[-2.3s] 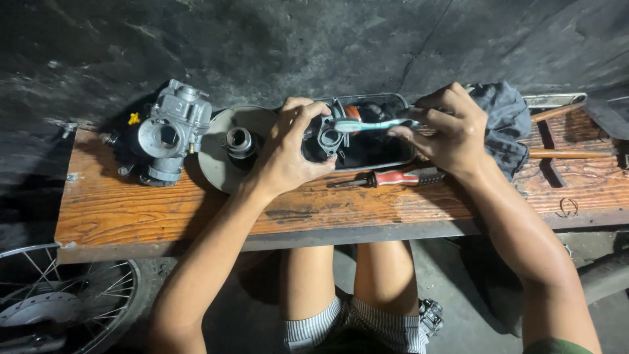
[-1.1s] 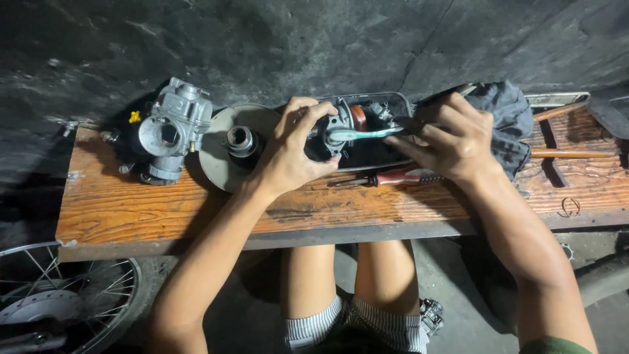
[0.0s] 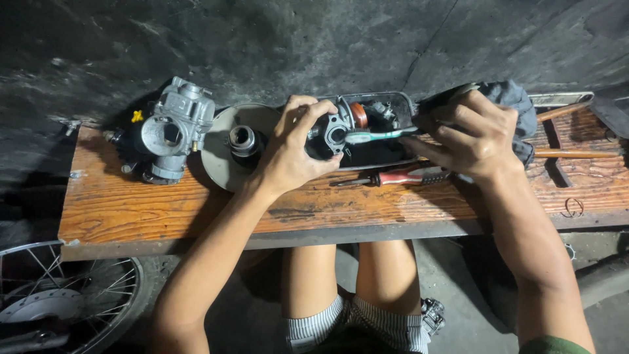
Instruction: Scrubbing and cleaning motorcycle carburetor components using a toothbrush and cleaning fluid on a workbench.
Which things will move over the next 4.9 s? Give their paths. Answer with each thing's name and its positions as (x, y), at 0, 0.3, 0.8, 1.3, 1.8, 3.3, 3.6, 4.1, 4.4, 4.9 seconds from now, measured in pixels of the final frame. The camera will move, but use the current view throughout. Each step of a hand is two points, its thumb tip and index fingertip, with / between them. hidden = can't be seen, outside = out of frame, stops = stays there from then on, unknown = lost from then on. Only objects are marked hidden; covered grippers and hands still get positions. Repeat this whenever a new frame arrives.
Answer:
teal and white toothbrush: (395, 135) (390, 131) (388, 139) (384, 138) (393, 126) (393, 123) (397, 123) (392, 131) (392, 123) (382, 144)
right hand: (401, 130)/(428, 132) (405, 128)/(415, 122) (406, 141)/(431, 139) (400, 138)/(418, 137) (408, 128)/(423, 123) (406, 125)/(417, 121) (409, 122)/(423, 120) (405, 129)/(427, 128) (405, 126)/(424, 121) (392, 142)/(409, 137)

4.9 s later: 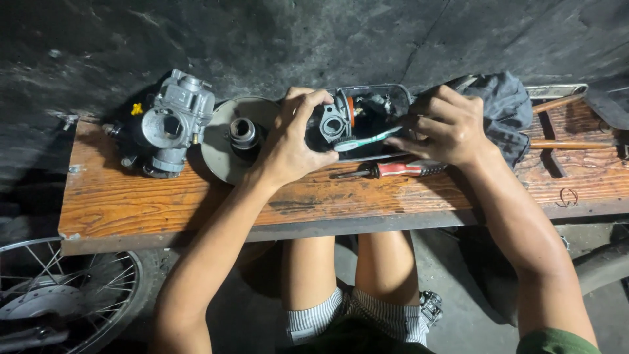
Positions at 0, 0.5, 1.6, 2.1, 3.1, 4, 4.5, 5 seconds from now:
teal and white toothbrush: (381, 136) (378, 136) (394, 120) (398, 120) (405, 111) (383, 130) stops
left hand: (331, 152)/(330, 99) (332, 153)/(331, 99) (333, 153)/(338, 112) (338, 155)/(341, 107) (332, 144)/(338, 106) (328, 148)/(335, 97) stops
right hand: (391, 133)/(408, 128) (389, 134)/(409, 128) (406, 119)/(421, 112) (408, 119)/(423, 114) (410, 115)/(425, 108) (390, 131)/(408, 126) (385, 136)/(404, 129) (384, 132)/(397, 124)

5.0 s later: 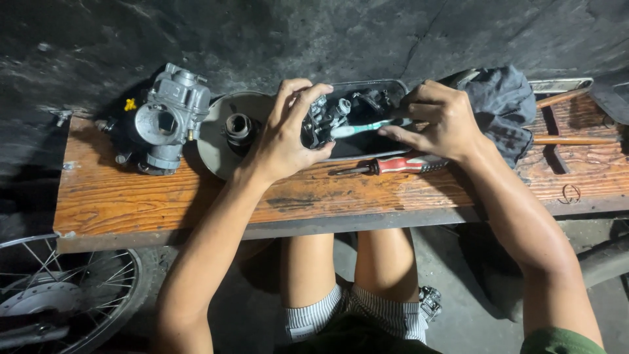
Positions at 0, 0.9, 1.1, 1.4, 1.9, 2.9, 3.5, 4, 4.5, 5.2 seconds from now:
teal and white toothbrush: (377, 125) (384, 112) (384, 113) (391, 108) (407, 93) (392, 117) (389, 96) (383, 101) (387, 110) (380, 101)
left hand: (328, 143)/(330, 89) (337, 145)/(339, 91) (340, 113)/(339, 99) (339, 110)/(340, 99) (335, 116)/(331, 97) (333, 127)/(333, 113) (336, 133)/(332, 114) stops
right hand: (383, 127)/(396, 119) (391, 115)/(414, 112) (392, 116)/(414, 112) (399, 111)/(423, 108) (413, 100)/(433, 92) (396, 116)/(435, 113) (400, 100)/(417, 100) (399, 104)/(409, 103) (403, 108)/(418, 114) (398, 104)/(411, 112)

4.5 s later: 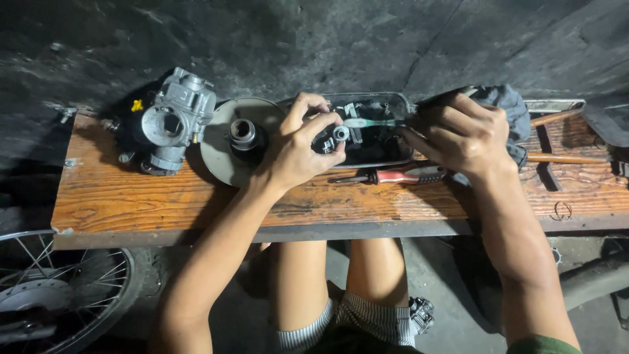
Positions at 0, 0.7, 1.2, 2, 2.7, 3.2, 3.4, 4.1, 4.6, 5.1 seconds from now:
teal and white toothbrush: (390, 123) (384, 114) (392, 109) (394, 132) (394, 142) (391, 140) (395, 129) (383, 113) (404, 94) (392, 108)
left hand: (339, 142)/(337, 124) (341, 141)/(339, 124) (339, 140)/(338, 122) (338, 142)/(337, 124) (339, 138)/(337, 122) (338, 138)/(335, 123) (339, 138)/(339, 123) (340, 140)/(339, 123) (333, 133)/(325, 122) (336, 146)/(321, 126)
right hand: (405, 122)/(420, 128) (401, 118)/(413, 127) (406, 111)/(418, 114) (406, 131)/(419, 128) (403, 138)/(425, 139) (401, 136)/(434, 147) (404, 123)/(430, 134) (396, 113)/(414, 131) (418, 97)/(427, 98) (402, 112)/(412, 111)

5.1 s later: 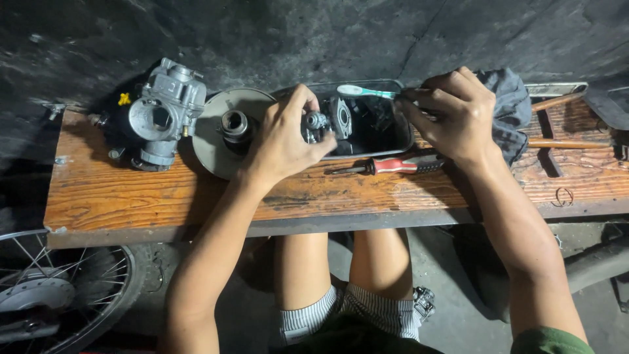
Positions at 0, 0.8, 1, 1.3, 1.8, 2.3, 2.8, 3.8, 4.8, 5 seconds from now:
teal and white toothbrush: (387, 94) (391, 102) (396, 98) (394, 98) (394, 105) (404, 92) (361, 149) (362, 88) (382, 103) (380, 115)
left hand: (330, 135)/(314, 116) (345, 127)/(316, 87) (335, 131)/(312, 92) (334, 138)/(327, 87) (342, 129)/(316, 88) (329, 110)/(324, 94) (340, 98)/(322, 101) (337, 112)/(333, 86) (321, 100)/(321, 88) (322, 98)/(325, 85)
right hand: (398, 98)/(408, 98) (403, 106)/(412, 95) (409, 99)/(417, 95) (406, 99)/(415, 93) (407, 109)/(416, 97) (412, 100)/(421, 80) (361, 153)/(367, 131) (377, 106)/(368, 81) (401, 106)/(422, 108) (405, 110)/(431, 121)

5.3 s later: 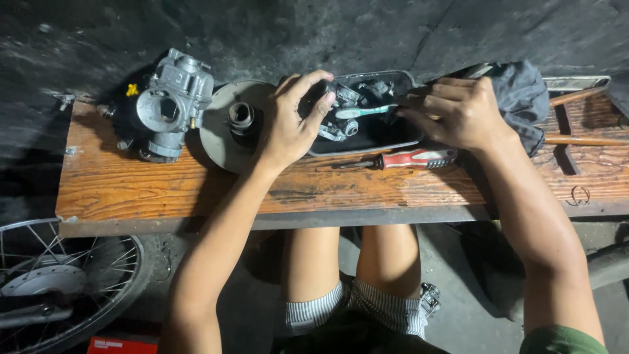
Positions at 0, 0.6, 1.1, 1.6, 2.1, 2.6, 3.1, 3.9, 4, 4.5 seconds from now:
right hand: (408, 108)/(428, 114) (404, 107)/(410, 108) (406, 109)/(410, 109) (403, 109)/(410, 109) (412, 105)/(420, 103) (409, 111)/(421, 113) (413, 104)/(423, 107) (409, 106)/(425, 112) (417, 105)/(426, 106) (406, 108)/(418, 111)

